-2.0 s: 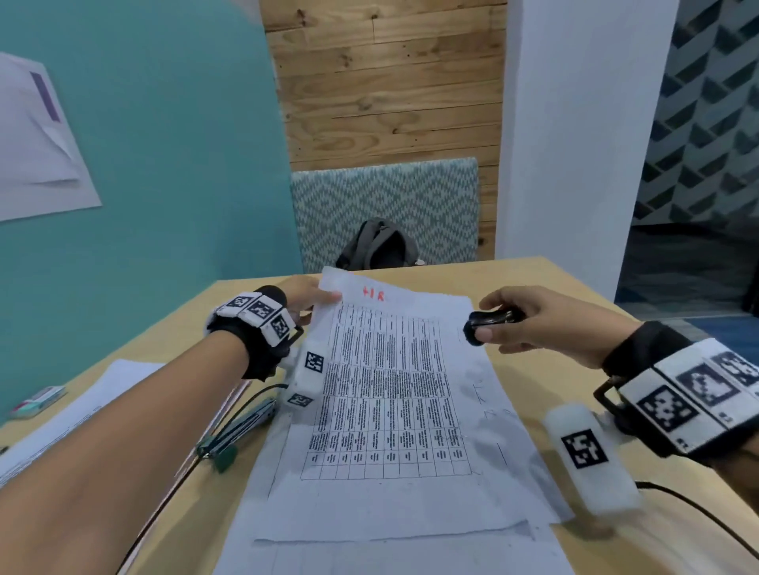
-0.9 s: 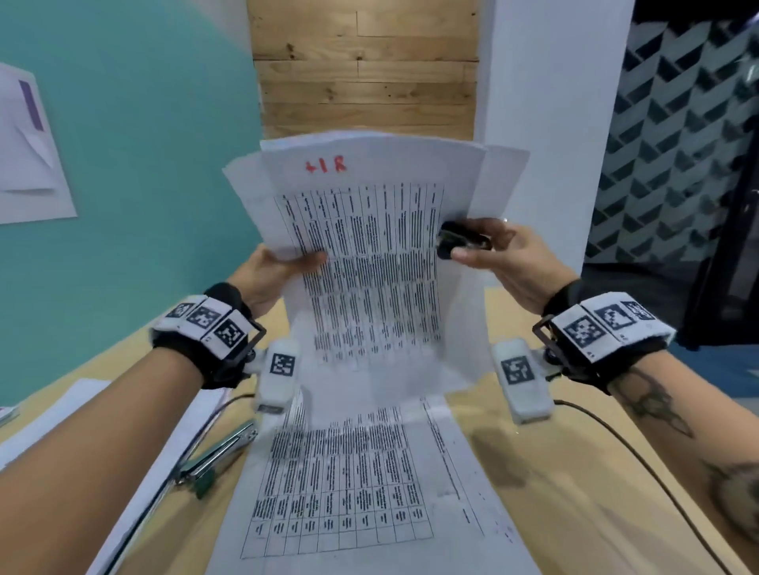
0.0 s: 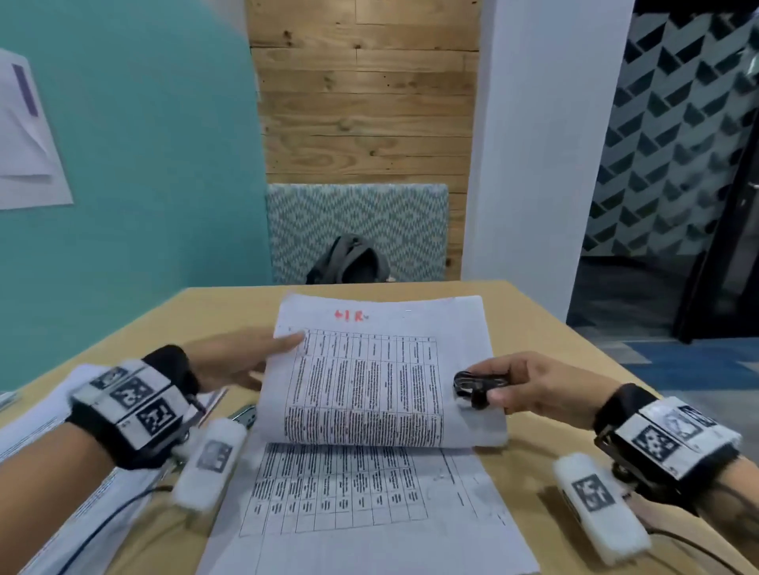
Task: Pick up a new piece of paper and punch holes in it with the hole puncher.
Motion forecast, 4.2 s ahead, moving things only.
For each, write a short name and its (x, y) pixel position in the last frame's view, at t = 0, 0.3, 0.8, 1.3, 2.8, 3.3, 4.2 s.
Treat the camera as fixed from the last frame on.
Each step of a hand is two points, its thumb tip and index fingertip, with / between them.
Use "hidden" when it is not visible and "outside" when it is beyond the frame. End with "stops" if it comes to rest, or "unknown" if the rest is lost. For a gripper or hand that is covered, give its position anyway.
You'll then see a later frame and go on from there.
printed sheets marked HR in red: (379, 382) (381, 389) (393, 393) (390, 400) (391, 411) (391, 411) (397, 409)
small black claw-style hole puncher: (479, 387) (481, 402) (494, 293) (461, 307) (441, 343) (437, 347) (453, 322)
left hand: (311, 348)/(318, 347) (378, 309)/(370, 279) (402, 326)/(394, 333) (400, 328)/(392, 344) (410, 333)/(416, 345) (415, 338)/(418, 350) (422, 339)/(413, 341)
right hand: (490, 405)/(455, 381) (492, 425)/(456, 394) (497, 304)/(481, 293) (473, 282)/(445, 298) (420, 360)/(417, 333) (422, 354)/(433, 348) (424, 351)/(423, 317)

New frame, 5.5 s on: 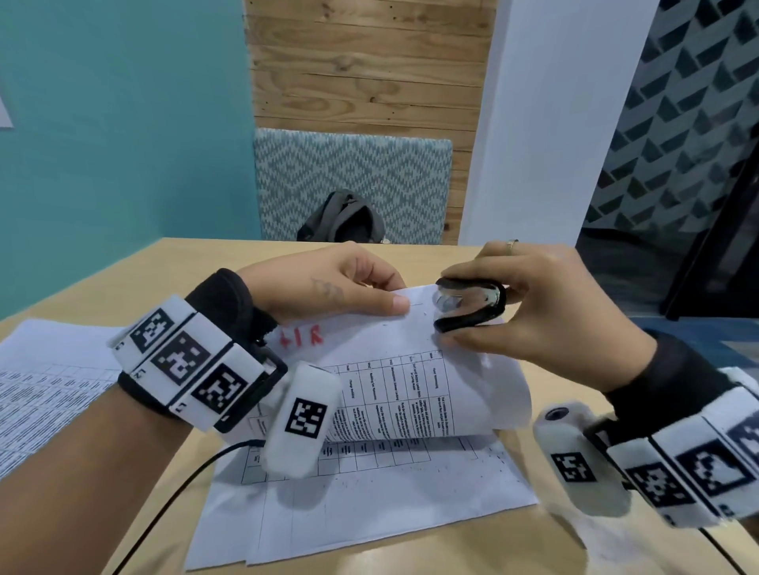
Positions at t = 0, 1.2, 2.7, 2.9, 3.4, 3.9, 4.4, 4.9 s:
printed sheets marked HR in red: (382, 377) (386, 390) (384, 375) (387, 375) (403, 354) (433, 309) (165, 118) outside
small black claw-style hole puncher: (472, 303) (449, 324) (483, 316) (503, 336) (522, 347) (600, 307) (530, 368) (525, 385)
left hand: (416, 309)/(400, 325) (415, 325)/(422, 333) (401, 303)/(404, 304) (418, 300)/(395, 309) (436, 290)/(368, 285) (350, 319)/(365, 280) outside/(57, 6) outside
right hand: (440, 342)/(433, 287) (436, 342)/(442, 324) (464, 363)/(447, 321) (481, 394)/(458, 330) (508, 391)/(482, 347) (632, 353)/(549, 277) (510, 418)/(485, 351) (555, 468)/(480, 380)

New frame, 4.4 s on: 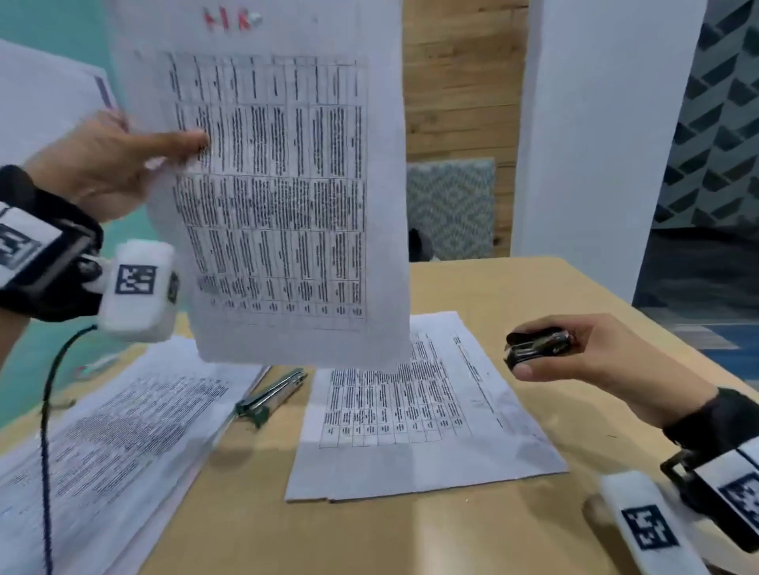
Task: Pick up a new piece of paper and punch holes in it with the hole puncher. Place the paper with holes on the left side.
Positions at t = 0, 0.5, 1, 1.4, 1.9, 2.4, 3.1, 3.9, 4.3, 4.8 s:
printed sheets marked HR in red: (273, 190) (105, 435) (156, 360) stops
printed sheets marked I.T: (409, 403) (409, 403) (409, 403) (413, 389) (421, 386) (411, 322) (368, 254) (386, 265) (388, 302) (419, 336)
small black claw-style hole puncher: (540, 346) (532, 357) (530, 369) (539, 368) (554, 358) (508, 289) (482, 207) (518, 288) (501, 319) (524, 367)
left hand: (223, 125)/(211, 133) (75, 377)/(75, 374) (282, 309)/(272, 305) (380, 344)/(341, 337) (375, 315)/(366, 317) (366, 252)/(366, 245) (350, 221)/(354, 206) (363, 265)/(369, 279) (345, 279)/(357, 283) (456, 285)/(444, 292)
right hand: (518, 381)/(506, 339) (546, 410)/(502, 361) (516, 403)/(498, 375) (523, 396)/(506, 371) (527, 381)/(525, 359) (503, 298)/(496, 282) (509, 221)/(476, 200) (546, 320)/(503, 279) (521, 339)/(486, 318) (552, 388)/(500, 361)

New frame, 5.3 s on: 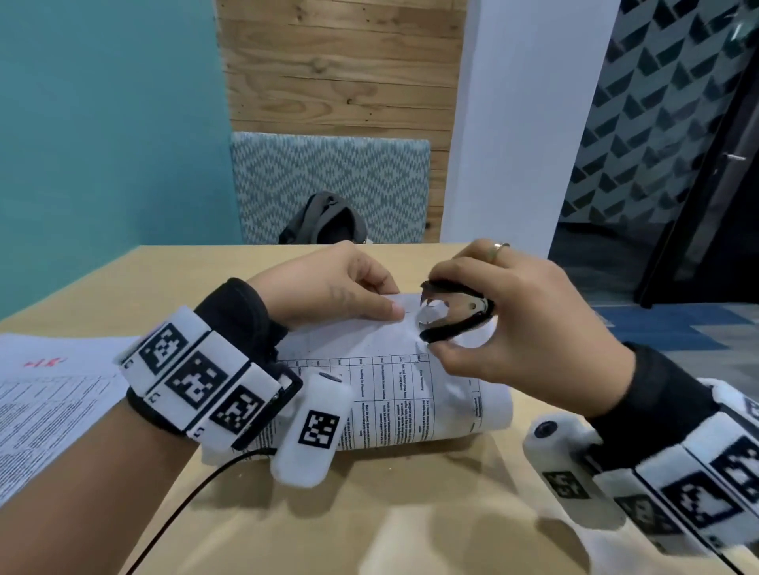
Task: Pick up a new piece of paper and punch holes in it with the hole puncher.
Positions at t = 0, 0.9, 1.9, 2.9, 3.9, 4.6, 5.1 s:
printed sheets marked I.T: (379, 385) (383, 390) (384, 386) (394, 393) (391, 396) (391, 398) (398, 397)
small black claw-style hole puncher: (458, 311) (444, 323) (469, 305) (482, 318) (466, 329) (466, 335) (484, 315)
left hand: (408, 312)/(399, 321) (408, 309)/(414, 323) (435, 319)/(431, 316) (425, 325)/(429, 332) (424, 324)/(435, 336) (432, 331)/(435, 345) (450, 333)/(437, 340)
right hand: (434, 340)/(423, 296) (426, 343)/(432, 324) (435, 336)/(432, 305) (461, 336)/(454, 310) (451, 355)/(454, 328) (460, 349)/(467, 343) (444, 359)/(451, 335)

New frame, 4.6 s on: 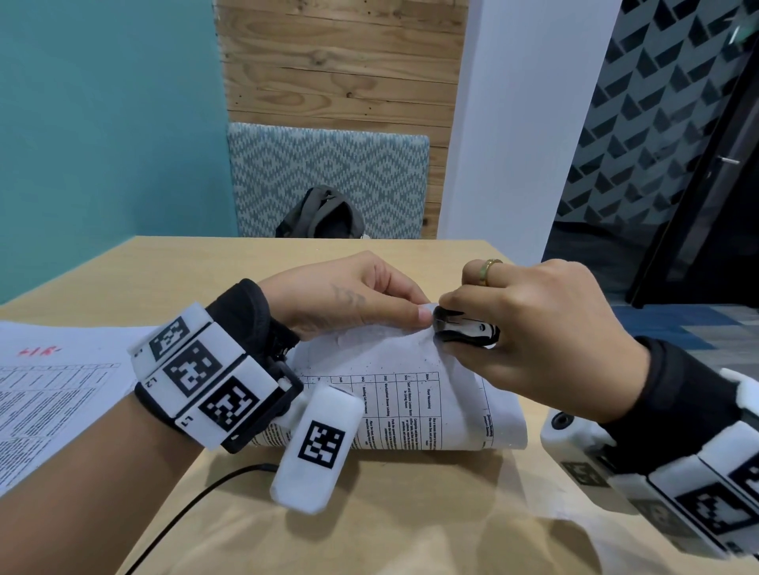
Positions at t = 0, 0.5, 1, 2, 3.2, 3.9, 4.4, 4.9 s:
printed sheets marked I.T: (391, 389) (399, 387) (391, 389) (397, 398) (400, 368) (416, 283) (274, 79) outside
small black claw-style hole puncher: (466, 328) (485, 308) (472, 328) (501, 314) (513, 403) (571, 331) (480, 383) (441, 384)
left hand: (433, 323)/(436, 337) (451, 325)/(438, 332) (447, 343)/(437, 347) (459, 354)/(448, 361) (509, 307)/(420, 301) (328, 289)/(337, 271) (170, 42)/(165, 39) outside
right hand: (461, 342)/(467, 336) (445, 351)/(452, 328) (444, 341)/(454, 344) (491, 318)/(502, 321) (510, 456)/(470, 391) (558, 372)/(527, 312) (473, 407)/(462, 387) (432, 422)/(429, 400)

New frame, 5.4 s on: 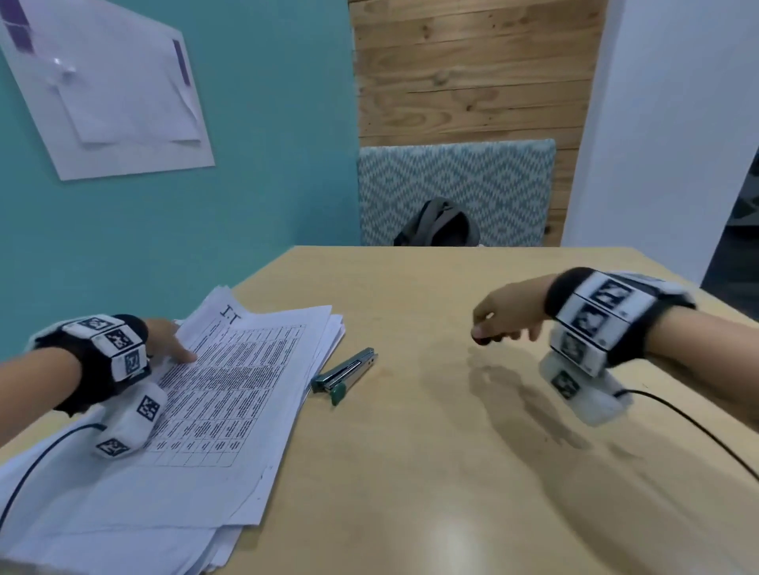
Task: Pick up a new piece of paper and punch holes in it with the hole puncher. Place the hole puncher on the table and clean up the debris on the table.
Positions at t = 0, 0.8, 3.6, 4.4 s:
printed sheets marked I.T: (202, 403) (424, 401) stops
small black claw-style hole puncher: (484, 336) (441, 338) stops
left hand: (195, 361)/(174, 361) (273, 345)/(258, 293) unknown
right hand: (470, 330)/(484, 339) (425, 325)/(418, 280) unknown

